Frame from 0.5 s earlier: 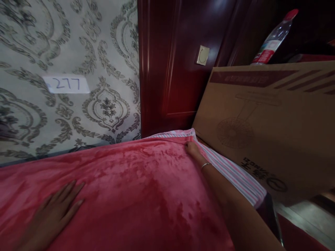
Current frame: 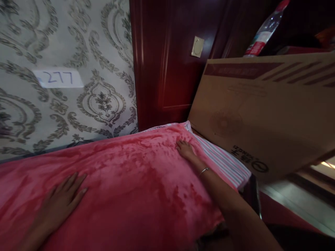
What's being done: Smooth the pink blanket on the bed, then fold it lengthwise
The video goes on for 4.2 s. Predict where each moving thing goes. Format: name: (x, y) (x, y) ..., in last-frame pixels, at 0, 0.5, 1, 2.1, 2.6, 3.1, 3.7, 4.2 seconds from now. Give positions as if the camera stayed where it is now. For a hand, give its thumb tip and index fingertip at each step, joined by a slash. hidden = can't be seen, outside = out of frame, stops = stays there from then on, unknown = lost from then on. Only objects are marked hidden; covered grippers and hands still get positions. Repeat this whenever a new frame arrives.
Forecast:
pink plush blanket with striped edge: (107, 192) (104, 198) (98, 204) (100, 203) (100, 200) (101, 200) (104, 197) (108, 200)
right hand: (177, 147)/(175, 143) (231, 174)/(225, 170) (230, 176)/(229, 175) (239, 174)/(237, 173) (233, 171)/(234, 171) (239, 172)/(239, 172) (221, 157)/(224, 161) (214, 153)/(215, 155)

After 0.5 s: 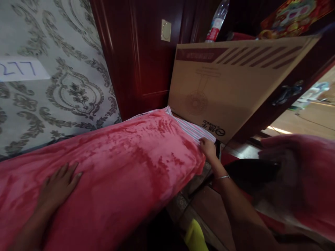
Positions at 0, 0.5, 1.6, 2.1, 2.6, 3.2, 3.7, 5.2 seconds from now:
pink plush blanket with striped edge: (99, 181) (95, 186) (97, 186) (96, 183) (97, 184) (99, 182) (103, 184) (114, 181)
left hand: (78, 171)/(75, 164) (77, 171)/(75, 163) (76, 171)/(75, 163) (76, 172)/(75, 163) (78, 173)/(75, 164) (77, 174)/(74, 164) (77, 177)/(73, 167) (79, 184)/(78, 169)
right hand: (201, 142)/(197, 140) (200, 143)/(199, 143) (206, 141)/(205, 140) (202, 139)/(203, 139) (207, 139)/(207, 140) (194, 132)/(197, 135) (190, 130)/(191, 132) (160, 112)/(165, 111)

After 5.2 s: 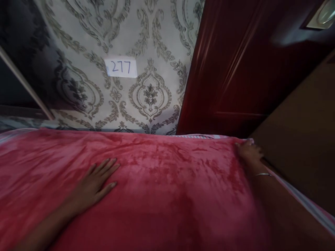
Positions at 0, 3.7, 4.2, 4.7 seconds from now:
pink plush blanket with striped edge: (141, 192) (118, 198) (116, 204) (130, 190)
right hand: (235, 140)/(243, 140) (181, 169)/(182, 158) (133, 169)/(136, 156) (187, 151)/(187, 143)

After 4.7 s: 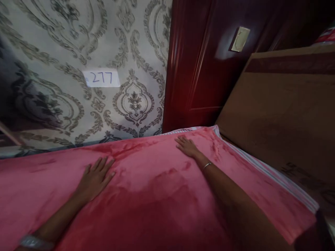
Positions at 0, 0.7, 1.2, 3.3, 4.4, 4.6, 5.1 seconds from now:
pink plush blanket with striped edge: (133, 195) (137, 189) (132, 202) (129, 193) (126, 218) (128, 217) (108, 238)
right hand: (176, 146)/(174, 140) (203, 134)/(205, 132) (136, 162)/(134, 153) (237, 156)/(237, 151) (246, 188)/(242, 175) (279, 192)/(275, 181) (248, 195)/(245, 180)

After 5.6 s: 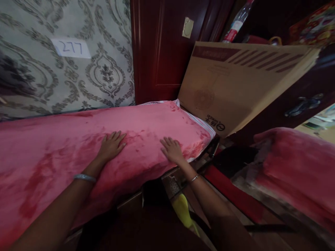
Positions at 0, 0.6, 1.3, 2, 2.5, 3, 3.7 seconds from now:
pink plush blanket with striped edge: (97, 155) (100, 158) (111, 162) (107, 163) (110, 161) (105, 162) (102, 158)
left hand: (124, 143)/(125, 134) (125, 144)/(125, 136) (125, 148)/(123, 139) (41, 169)/(36, 160) unknown
right hand: (161, 148)/(160, 141) (200, 136)/(201, 133) (129, 141)/(127, 135) (131, 142)/(129, 136) stops

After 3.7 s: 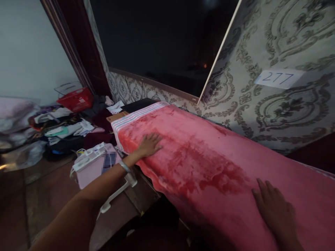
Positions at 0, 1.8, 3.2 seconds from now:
pink plush blanket with striped edge: (217, 171) (213, 170) (210, 166)
left hand: (162, 147)/(162, 139) (135, 148)/(140, 136) (153, 125)/(151, 120)

